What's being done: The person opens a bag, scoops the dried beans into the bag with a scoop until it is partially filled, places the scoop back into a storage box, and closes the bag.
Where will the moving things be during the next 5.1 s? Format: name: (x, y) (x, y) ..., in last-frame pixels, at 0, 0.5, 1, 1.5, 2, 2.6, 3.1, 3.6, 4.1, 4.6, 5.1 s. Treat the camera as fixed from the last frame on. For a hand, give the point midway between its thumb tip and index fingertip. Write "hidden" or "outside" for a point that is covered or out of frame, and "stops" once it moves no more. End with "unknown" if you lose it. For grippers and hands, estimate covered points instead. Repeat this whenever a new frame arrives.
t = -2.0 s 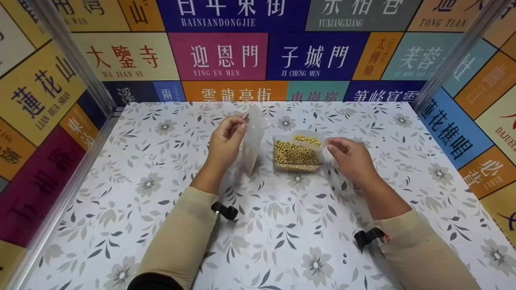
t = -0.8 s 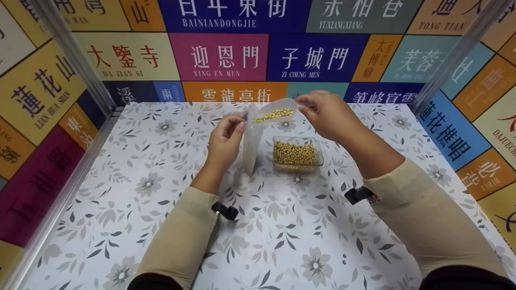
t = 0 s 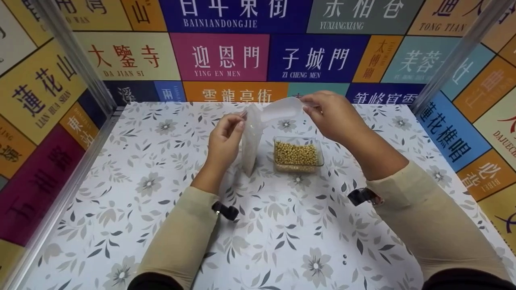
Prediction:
translucent plastic scoop: (281, 110) (303, 123) (312, 136) (311, 142) (307, 146) (304, 148) (301, 150) (298, 150) (299, 150) (301, 149) (305, 144)
right hand: (307, 102) (327, 117) (334, 131) (333, 136) (327, 139) (322, 142) (317, 145) (315, 145) (316, 144) (323, 145) (331, 143)

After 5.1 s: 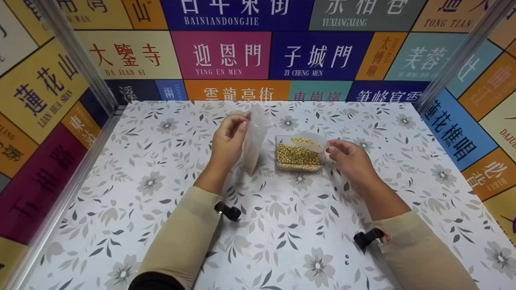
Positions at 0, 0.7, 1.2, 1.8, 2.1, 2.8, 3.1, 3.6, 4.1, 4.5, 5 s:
translucent plastic scoop: (307, 143) (308, 127) (292, 111) (279, 114) (283, 113) (305, 122) (311, 133) (314, 146) (310, 147) (309, 151) (309, 152)
right hand: (333, 142) (334, 128) (318, 106) (303, 103) (307, 105) (330, 117) (336, 128) (337, 140) (331, 140) (329, 143) (327, 143)

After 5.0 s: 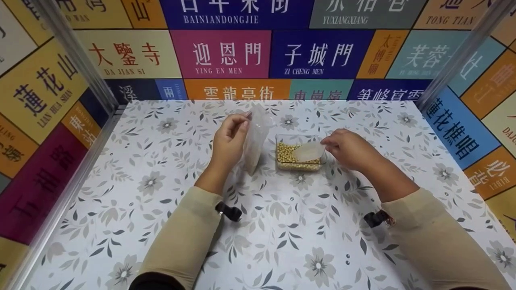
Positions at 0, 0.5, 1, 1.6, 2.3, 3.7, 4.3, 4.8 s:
translucent plastic scoop: (310, 151) (305, 152) (302, 152) (304, 152) (306, 148) (282, 108) (284, 105) (297, 111)
right hand: (328, 142) (322, 146) (320, 148) (322, 147) (329, 145) (311, 98) (310, 95) (325, 103)

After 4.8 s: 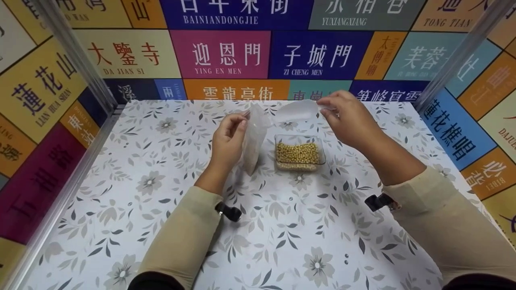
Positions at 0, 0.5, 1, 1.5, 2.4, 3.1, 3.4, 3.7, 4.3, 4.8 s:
translucent plastic scoop: (297, 111) (309, 126) (310, 139) (307, 142) (301, 150) (302, 151) (303, 151) (304, 148) (306, 142) (304, 119)
right hand: (324, 104) (333, 120) (332, 131) (328, 134) (318, 144) (319, 144) (322, 144) (328, 142) (331, 137) (329, 115)

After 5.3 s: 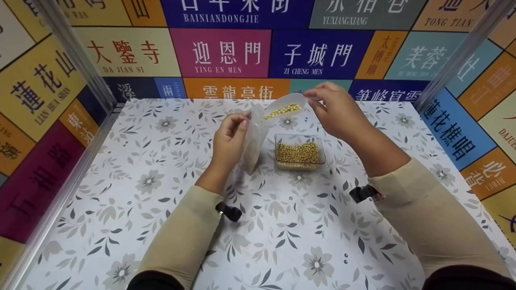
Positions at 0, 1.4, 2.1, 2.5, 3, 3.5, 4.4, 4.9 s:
translucent plastic scoop: (285, 106) (311, 126) (315, 143) (316, 147) (310, 153) (303, 153) stops
right hand: (311, 96) (336, 118) (339, 134) (336, 137) (327, 144) (321, 147) stops

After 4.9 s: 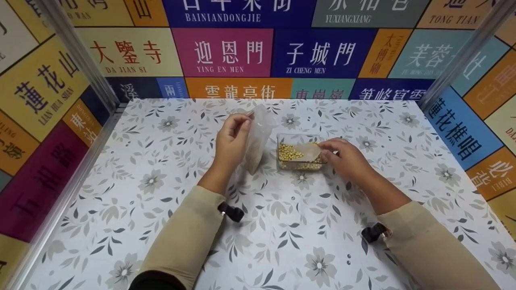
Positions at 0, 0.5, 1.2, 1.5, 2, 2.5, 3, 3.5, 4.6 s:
translucent plastic scoop: (306, 151) (308, 150) (311, 130) (306, 116) (286, 108) (288, 107) (306, 114) (311, 127) (304, 145)
right hand: (325, 145) (333, 144) (337, 127) (332, 112) (312, 97) (314, 98) (333, 107) (337, 121) (325, 138)

